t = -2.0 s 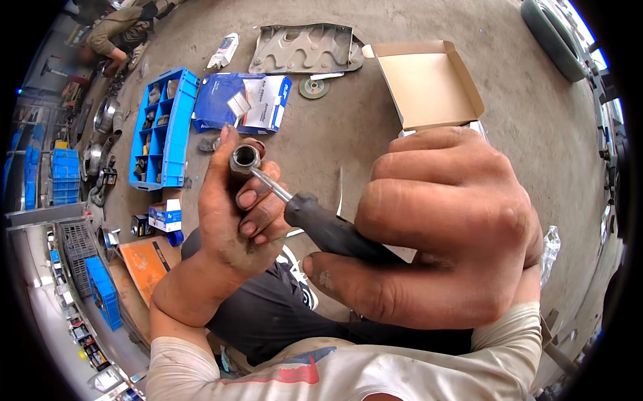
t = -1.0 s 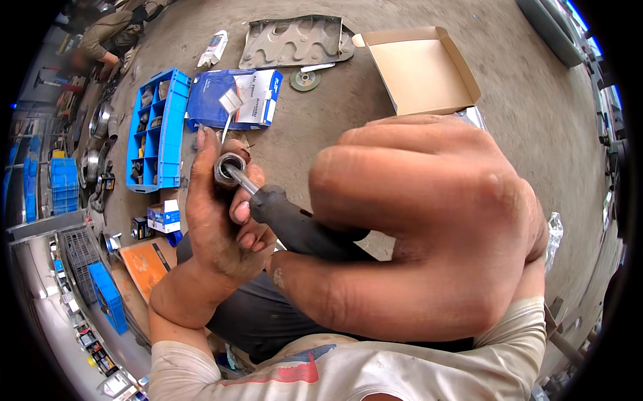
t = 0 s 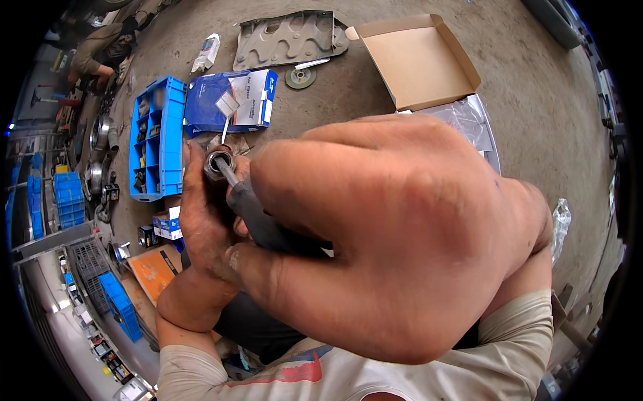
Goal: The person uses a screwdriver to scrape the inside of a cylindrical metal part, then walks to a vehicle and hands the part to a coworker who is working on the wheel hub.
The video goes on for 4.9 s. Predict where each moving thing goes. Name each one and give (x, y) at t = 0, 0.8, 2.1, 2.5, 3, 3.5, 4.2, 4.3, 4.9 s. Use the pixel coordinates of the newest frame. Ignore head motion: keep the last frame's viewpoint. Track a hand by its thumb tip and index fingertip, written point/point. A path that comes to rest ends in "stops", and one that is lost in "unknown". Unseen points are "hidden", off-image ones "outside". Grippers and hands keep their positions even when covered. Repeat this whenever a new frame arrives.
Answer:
black-handled flathead screwdriver: (263, 226) (313, 227) (325, 154) (326, 142) (329, 146) (325, 166) (323, 170) (320, 173) (318, 135)
cylindrical threaded metal part: (219, 166) (224, 171) (222, 171) (216, 171) (219, 177) (222, 185) (222, 202) (224, 207) (228, 211)
left hand: (178, 143)/(223, 154) (182, 141)/(217, 207) (178, 150)/(218, 216) (182, 156)/(232, 181) (181, 164)/(229, 151) (183, 171)/(216, 141) (181, 172)/(227, 164) (185, 173)/(229, 175) (208, 160)/(250, 199)
right hand: (275, 272)/(296, 242) (314, 233)/(269, 182) (343, 183)/(337, 92) (351, 115)/(334, 89) (363, 137)/(336, 101) (400, 130)/(319, 116) (367, 181)/(309, 124) (364, 173)/(303, 131) (365, 71)/(298, 107)

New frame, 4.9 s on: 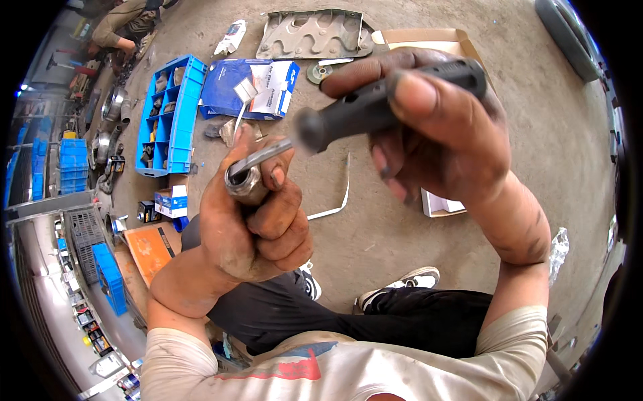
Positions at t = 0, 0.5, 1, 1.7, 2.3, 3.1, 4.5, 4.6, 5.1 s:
black-handled flathead screwdriver: (354, 113) (382, 126) (375, 144) (368, 168) (359, 163) (377, 120) (340, 209) (339, 207) (345, 211)
cylindrical threaded metal part: (245, 182) (244, 169) (247, 158) (242, 170) (237, 186) (244, 193) (235, 171) (235, 171) (240, 172)
left hand: (231, 130)/(272, 171) (214, 129)/(270, 137) (212, 132)/(264, 121) (197, 144)/(251, 135) (187, 148)/(252, 160) (197, 142)/(276, 168) (183, 142)/(246, 136) (185, 141)/(251, 137) (204, 138)/(263, 144)
right hand: (411, 56)/(333, 88) (473, 73)/(361, 85) (443, 128)/(356, 103) (430, 185)/(366, 122) (430, 177)/(343, 125) (435, 75)/(349, 80) (336, 269)/(331, 259) (335, 265)/(325, 254) (340, 263)/(334, 254)

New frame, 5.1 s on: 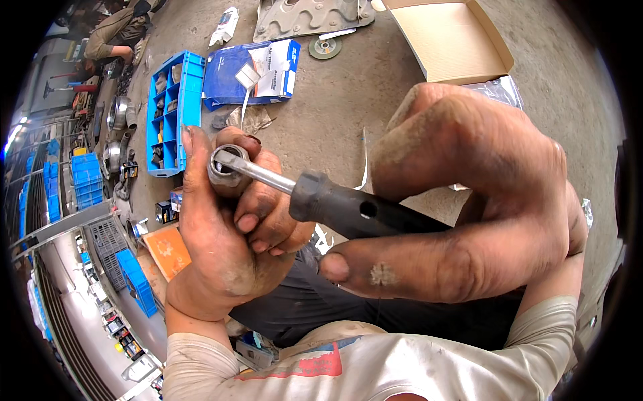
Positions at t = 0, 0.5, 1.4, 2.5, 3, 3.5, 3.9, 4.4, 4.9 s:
black-handled flathead screwdriver: (354, 212) (355, 202) (355, 215) (411, 232) (466, 43) (583, 58) (398, 288) (360, 308) (427, 315)
cylindrical threaded metal part: (229, 168) (235, 165) (236, 177) (278, 213) (263, 170) (244, 155) (277, 182) (295, 206) (313, 218)
left hand: (184, 136)/(251, 132) (183, 135)/(248, 120) (178, 136)/(253, 151) (270, 138)/(302, 221) (229, 121)/(280, 155) (210, 120)/(257, 137) (228, 127)/(293, 171) (248, 150)/(309, 183) (270, 154)/(327, 197)
right hand: (353, 276)/(339, 278) (381, 309)/(341, 270) (374, 314)/(340, 290) (455, 258)/(401, 282) outside/(448, 14) unknown

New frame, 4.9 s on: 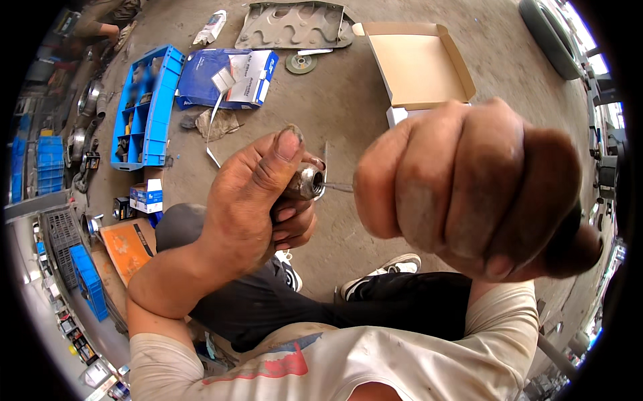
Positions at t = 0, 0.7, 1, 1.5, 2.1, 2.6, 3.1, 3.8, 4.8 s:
black-handled flathead screwdriver: (422, 206) (420, 146) (417, 125) (478, 80) (388, 137) (383, 153) (489, 133) (437, 223) (402, 239)
cylindrical threaded metal part: (304, 183) (301, 195) (304, 192) (310, 178) (286, 165) (283, 175) (263, 160) (253, 168) (256, 191)
left hand: (279, 123)/(315, 169) (279, 147)/(300, 179) (267, 168)/(300, 169) (285, 197)/(297, 130) (207, 115)/(288, 153) (217, 123)/(300, 177) (193, 107)/(287, 146) (179, 120)/(257, 154) (209, 120)/(279, 178)
right hand: (587, 273)/(504, 267) (561, 135)/(468, 175) (499, 135)/(418, 134) (413, 147)/(385, 80) (325, 184)/(319, 126) (317, 197)/(327, 145) (468, 226)/(423, 90) (461, 325)/(490, 222) (426, 300)/(454, 208)

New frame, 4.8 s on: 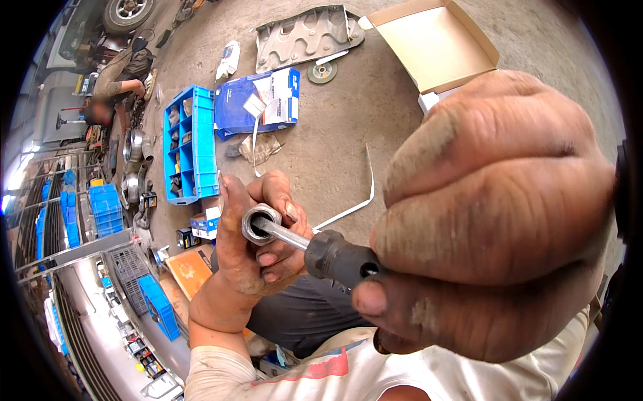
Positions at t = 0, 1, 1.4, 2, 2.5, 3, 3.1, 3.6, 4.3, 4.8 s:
black-handled flathead screwdriver: (357, 267) (334, 228) (364, 199) (358, 191) (354, 198) (347, 202) (347, 194) (348, 66) (332, 200) (321, 223)
cylindrical threaded metal part: (261, 225) (255, 225) (253, 221) (257, 228) (260, 226) (268, 247) (269, 249) (258, 198) (252, 203) (252, 205)
left hand: (212, 176)/(279, 210) (243, 155)/(269, 238) (252, 152)/(258, 247) (254, 169)/(267, 255) (259, 165)/(269, 254) (258, 164)/(271, 265) (258, 164)/(271, 268) (232, 155)/(275, 218) (217, 166)/(272, 205) (221, 165)/(269, 197)
right hand: (404, 321)/(401, 235) (392, 262)/(370, 181) (394, 245)/(353, 174) (399, 245)/(349, 187) (389, 237)/(341, 187) (402, 245)/(344, 197) (409, 239)/(336, 179) (424, 6)/(368, 6) (375, 278)/(342, 180) (329, 286)/(321, 223)

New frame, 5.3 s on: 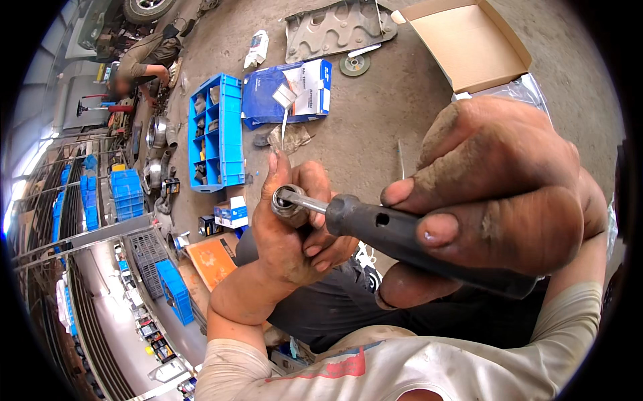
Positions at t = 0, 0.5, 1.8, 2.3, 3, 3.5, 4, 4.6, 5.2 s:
black-handled flathead screwdriver: (390, 230) (394, 219) (391, 174) (378, 165) (393, 111) (384, 164) (373, 166) (371, 72) (401, 108)
cylindrical threaded metal part: (290, 205) (288, 220) (288, 201) (282, 205) (279, 221) (282, 224) (277, 228) (280, 242) (295, 216)
left hand: (259, 152)/(308, 211) (273, 151)/(303, 238) (267, 148)/(304, 221) (269, 148)/(293, 230) (270, 151)/(290, 247) (265, 156)/(288, 250) (269, 154)/(284, 254) (272, 160)/(292, 268) (256, 163)/(320, 227)
right hand: (385, 295)/(419, 238) (414, 273)/(439, 188) (426, 247)/(424, 144) (425, 226)/(409, 127) (419, 49)/(402, 44) (418, 146)/(405, 88) (407, 155)/(392, 95) outside/(381, 27) (371, 39)/(381, 67)

